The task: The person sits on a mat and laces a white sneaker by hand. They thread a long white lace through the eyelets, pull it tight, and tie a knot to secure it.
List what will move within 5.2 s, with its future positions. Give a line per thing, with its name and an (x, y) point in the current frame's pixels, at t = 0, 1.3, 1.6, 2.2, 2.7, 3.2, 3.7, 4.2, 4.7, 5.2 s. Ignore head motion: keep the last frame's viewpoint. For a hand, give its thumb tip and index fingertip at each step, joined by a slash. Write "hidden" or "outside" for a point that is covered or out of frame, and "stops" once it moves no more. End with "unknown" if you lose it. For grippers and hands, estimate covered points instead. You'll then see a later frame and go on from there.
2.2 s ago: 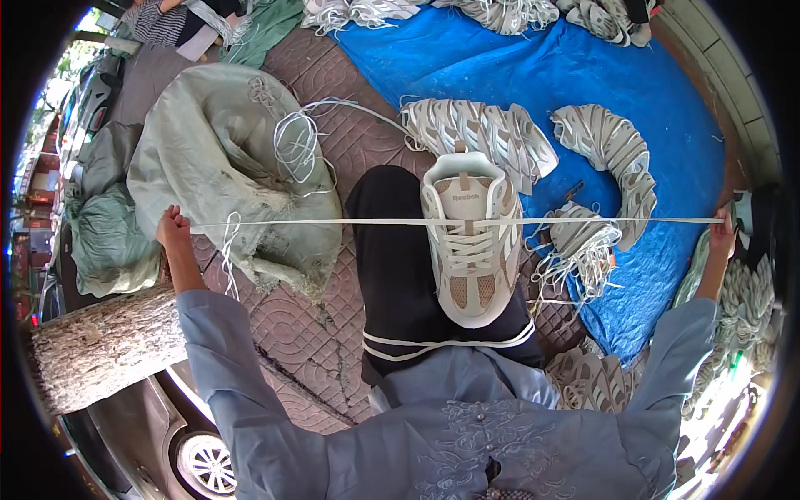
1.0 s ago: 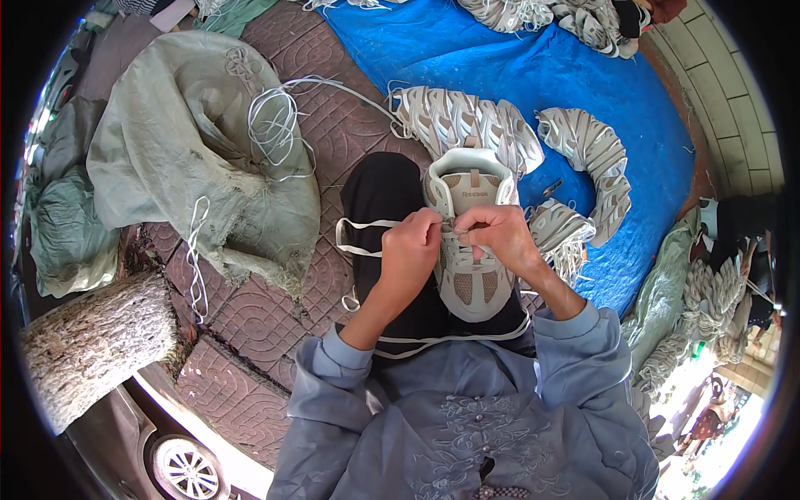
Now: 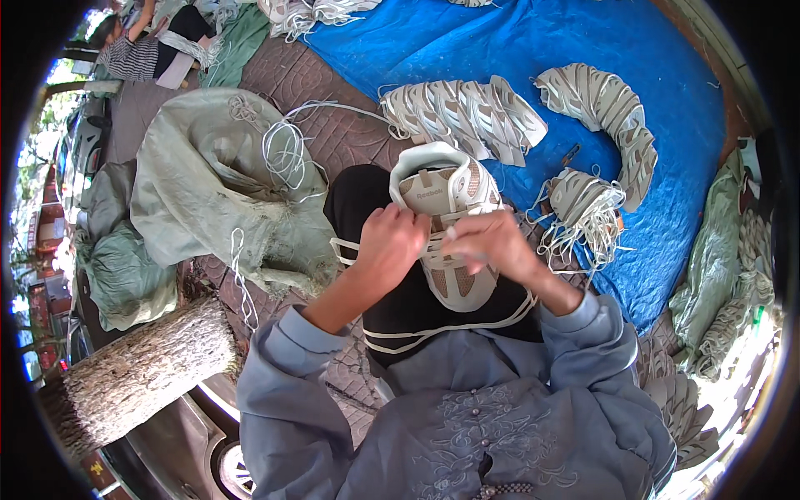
white shoelace: (440, 245) (448, 238) (444, 230) (444, 219) (445, 215) (448, 219) (443, 232) stops
left hand: (419, 231)/(413, 229) (455, 211)/(455, 213) (366, 168)/(370, 168) (219, 200)/(221, 189) (247, 202)/(245, 190) (178, 227)/(179, 221) (400, 201)/(398, 200) (412, 215)/(411, 213) (418, 222)/(417, 214) (422, 213)/(421, 210)
right hand: (451, 245)/(453, 251) (474, 219)/(481, 212) (472, 216)/(477, 207) (628, 74)/(615, 70) (672, 78)/(660, 75) (633, 101)/(622, 104) (445, 232)/(448, 220) (447, 232)/(449, 222) (489, 207)/(485, 206) (474, 206)/(486, 201)

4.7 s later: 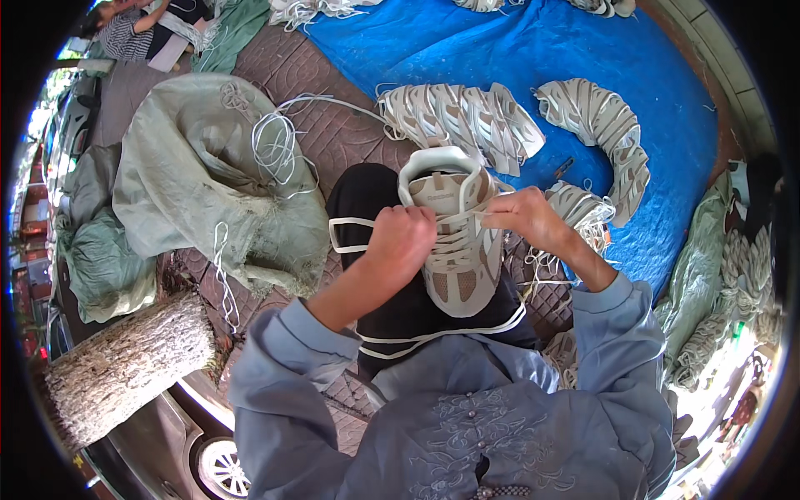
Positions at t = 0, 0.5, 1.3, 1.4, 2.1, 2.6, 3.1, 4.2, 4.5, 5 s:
white shoelace: (451, 235) (447, 239) (443, 240) (443, 239) (451, 247) (452, 247) (452, 248) (450, 234) (443, 207) (449, 225)
left hand: (416, 229)/(415, 221) (421, 221)/(421, 218) (419, 213)/(415, 210) (419, 215)/(416, 212) (451, 210)/(454, 211) (452, 210)/(455, 210) (457, 212)/(460, 213) (409, 172)/(410, 167) (416, 205)/(421, 205) (223, 182)/(227, 171)
right hand: (491, 219)/(486, 218) (475, 217)/(487, 212) (469, 223)/(485, 218) (468, 223)/(483, 218) (479, 225)/(492, 220) (472, 226)/(489, 221) (464, 238)/(467, 230) (475, 215)/(478, 206) (407, 244)/(407, 227) (626, 133)/(609, 129)

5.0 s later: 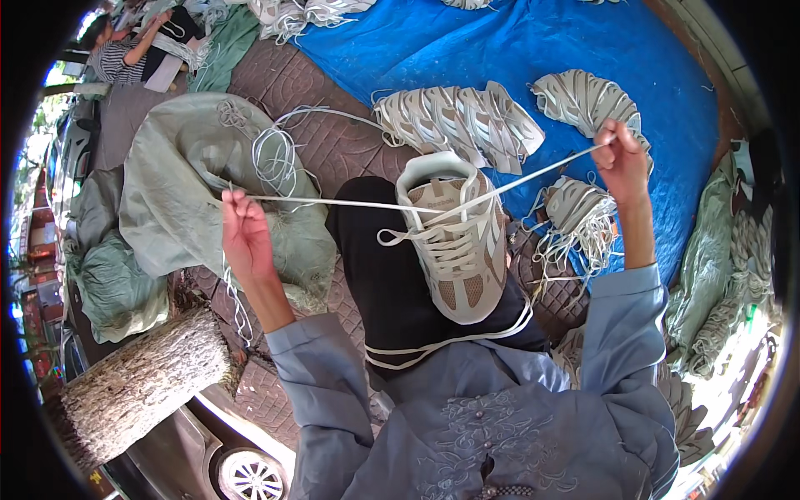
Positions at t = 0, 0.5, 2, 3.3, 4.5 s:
left hand: (224, 205)/(226, 194) (244, 185)/(240, 170) (419, 224)/(414, 222) (454, 206)/(456, 205) (372, 101)/(373, 105)
right hand: (624, 124)/(606, 122) (623, 113)/(606, 109) (483, 221)/(488, 215) (474, 217)/(474, 210) (456, 240)/(453, 226)

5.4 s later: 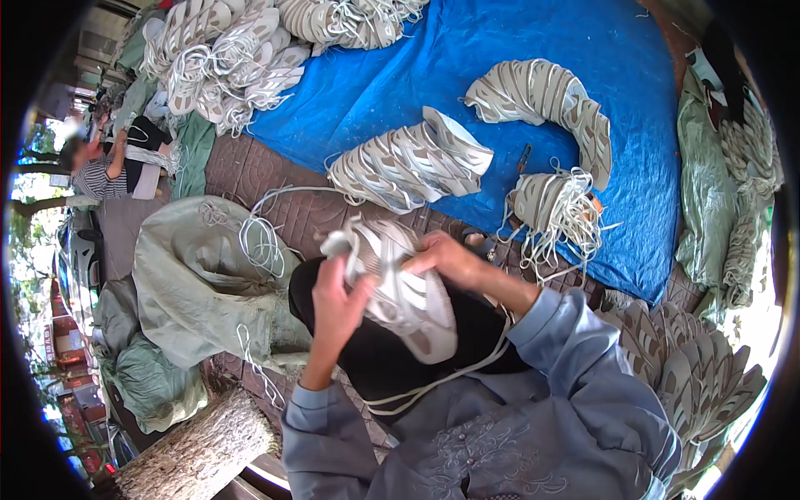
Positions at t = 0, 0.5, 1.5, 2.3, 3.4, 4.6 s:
white and beige sneaker upper: (398, 287) (407, 271) (344, 272) hidden hidden hidden
white shoelace: (380, 295) (401, 293) hidden hidden hidden hidden
white and beige sneaker upper: (458, 147) (456, 148) (431, 256) (409, 299) (399, 288) (399, 288)
white shoelace: (444, 380) (444, 380) (444, 380) (444, 380) (425, 299) (438, 265)
left hand: (369, 276)/(356, 260) (391, 263)/(379, 240) (361, 260)/(368, 248) (427, 321)/(410, 297) (309, 375)/(315, 376) (347, 335)/(356, 342)
right hand: (405, 273)/(398, 265) (470, 166)/(474, 154) (364, 205)/(363, 211) (459, 307)/(449, 292) (696, 147)/(695, 141) (556, 189)/(552, 192)

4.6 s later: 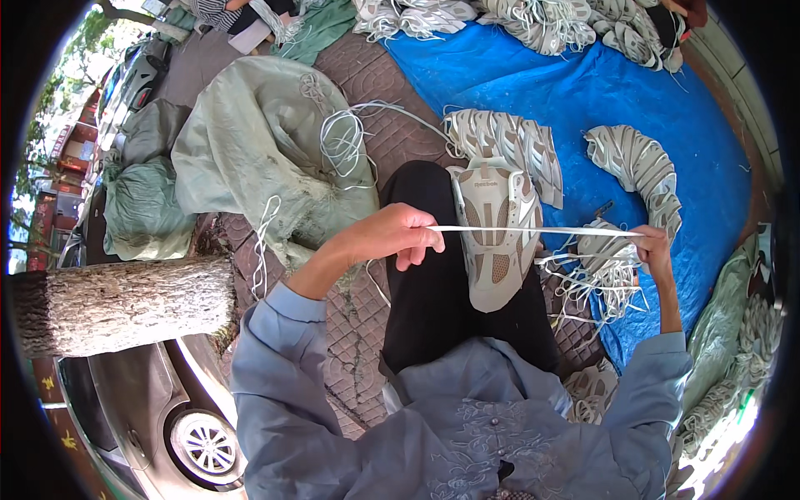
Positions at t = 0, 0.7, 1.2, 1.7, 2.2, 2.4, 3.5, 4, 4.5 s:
white and beige sneaker upper: (496, 231) (496, 231) (491, 224) (490, 228) (487, 227) (488, 227) (484, 222) (489, 221) (503, 213)
white shoelace: (538, 230) (576, 239) (592, 240) (573, 246) (575, 244) (571, 243) (553, 231) (543, 225) (544, 228)
left hand: (440, 238)/(436, 252) (508, 235)/(527, 249) (499, 312)/(510, 282) (506, 307)/(518, 280) (504, 303)/(515, 279) (504, 304)/(517, 281) (499, 303)/(513, 282) (498, 308)/(515, 284) (512, 306)/(523, 286)
right hand: (634, 236)/(628, 238) (522, 283)/(515, 273) (525, 251)/(528, 247) (514, 250)/(514, 246) (504, 248)/(505, 244) (506, 249)/(507, 243) (500, 237)/(497, 235) (491, 245)/(491, 240) (481, 246)/(483, 240)

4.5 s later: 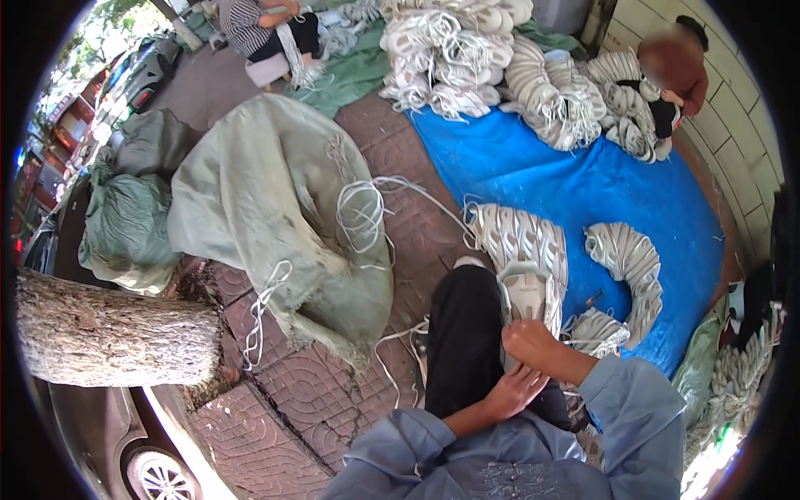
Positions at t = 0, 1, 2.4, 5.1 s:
white and beige sneaker upper: (529, 312) (529, 316) (519, 330) hidden
white shoelace: (580, 337) (574, 337) (517, 340) hidden
left hand: (534, 392)/(545, 376) (533, 392)/(547, 376) (203, 245)/(208, 241) unknown
right hand: (510, 342)/(512, 337) (510, 343)/(512, 337) (572, 353)/(575, 331) unknown

